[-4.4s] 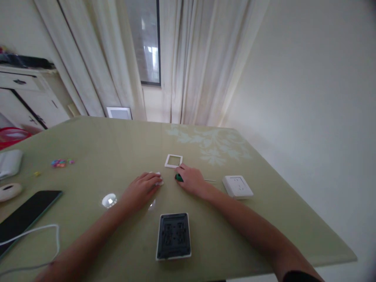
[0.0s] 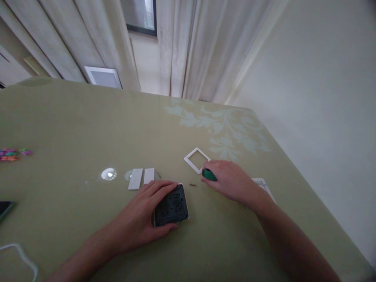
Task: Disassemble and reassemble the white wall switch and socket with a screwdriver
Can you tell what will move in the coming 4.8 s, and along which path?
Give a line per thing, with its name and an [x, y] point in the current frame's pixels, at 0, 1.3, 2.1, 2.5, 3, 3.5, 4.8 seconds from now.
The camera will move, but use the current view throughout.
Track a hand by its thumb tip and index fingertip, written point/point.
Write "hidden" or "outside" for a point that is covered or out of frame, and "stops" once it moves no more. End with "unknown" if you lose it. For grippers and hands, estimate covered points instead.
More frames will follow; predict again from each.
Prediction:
green-handled screwdriver: [212, 175] [200, 198] [197, 197] [196, 204] [195, 205] [196, 203] [203, 164]
small metal screw: [193, 185] [183, 201] [182, 201] [181, 202] hidden hidden [184, 191]
right hand: [202, 179]/[203, 177] [193, 204]/[185, 203] [190, 202]/[182, 200] [190, 205]/[184, 204] [191, 205]/[186, 206] [189, 205]/[184, 204] [205, 142]/[200, 170]

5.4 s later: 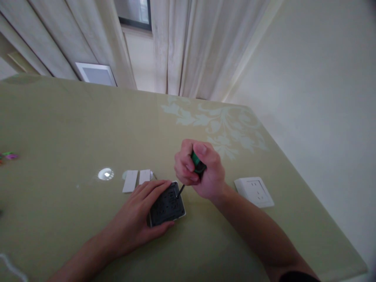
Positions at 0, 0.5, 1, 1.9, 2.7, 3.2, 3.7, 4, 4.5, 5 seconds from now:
green-handled screwdriver: [196, 165] [195, 157] [192, 171] [189, 196] [193, 180] [194, 187] [197, 181] [194, 182] [190, 192] [194, 191]
right hand: [195, 140]/[192, 168] [196, 124]/[191, 149] [200, 162]/[178, 162] [180, 213]/[171, 179] [195, 192]/[176, 159] [187, 192]/[176, 164] [196, 188]/[175, 158] [189, 194]/[173, 167] [185, 201]/[166, 174] [183, 197]/[176, 170]

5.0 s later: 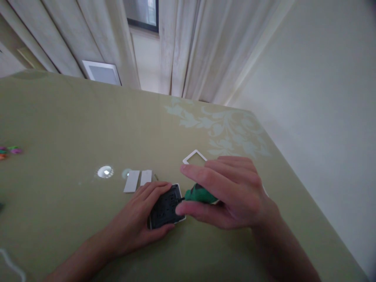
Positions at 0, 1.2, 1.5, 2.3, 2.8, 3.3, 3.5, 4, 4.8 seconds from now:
white switch box with dark inner plate: [167, 206] [168, 207] [168, 207] [168, 207] [168, 207] [179, 222] stops
green-handled screwdriver: [199, 195] [203, 193] [203, 194] [202, 198] [200, 198] [201, 161] [194, 161] stops
small metal screw: hidden hidden [178, 202] [178, 201] [179, 201] [190, 216] stops
left hand: [168, 220]/[174, 189] [168, 221]/[175, 188] [169, 222]/[175, 188] [168, 222]/[175, 188] [169, 222]/[175, 188] [166, 206]/[172, 182] [152, 187]/[163, 180] [151, 190]/[163, 189] [161, 206]/[174, 204]
right hand: [188, 201]/[181, 173] [184, 199]/[191, 183] [203, 210]/[181, 182] [188, 206]/[195, 194] [186, 219]/[190, 194] [188, 169]/[197, 158] [180, 169]/[187, 160] [177, 167]/[185, 163] [178, 166]/[186, 160]

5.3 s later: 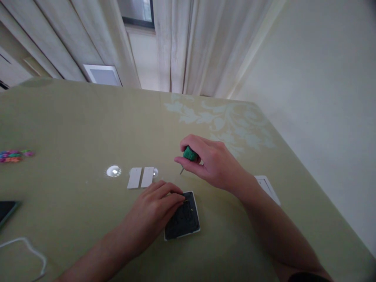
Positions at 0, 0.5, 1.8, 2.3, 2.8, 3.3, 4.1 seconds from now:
small metal screw: [184, 201] hidden [170, 213] [171, 215] [173, 216] [173, 218] [174, 222]
left hand: [179, 200]/[185, 202] [179, 196]/[180, 206] [161, 210]/[170, 213] [164, 228]/[176, 226] [166, 218]/[175, 222] [172, 222]/[169, 226] [173, 221]/[168, 228]

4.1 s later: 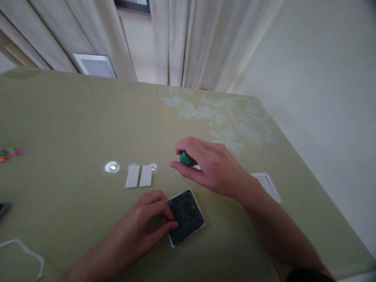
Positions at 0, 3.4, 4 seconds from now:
white switch box with dark inner plate: [185, 217] [180, 199] [180, 198]
green-handled screwdriver: [187, 159] [173, 209] [178, 193]
small metal screw: [175, 222] [151, 210] [155, 208]
left hand: [173, 220]/[168, 226] [172, 213]/[176, 181] [174, 215]/[175, 184]
right hand: [173, 165]/[179, 158] [193, 222]/[150, 180] [185, 206]/[164, 163]

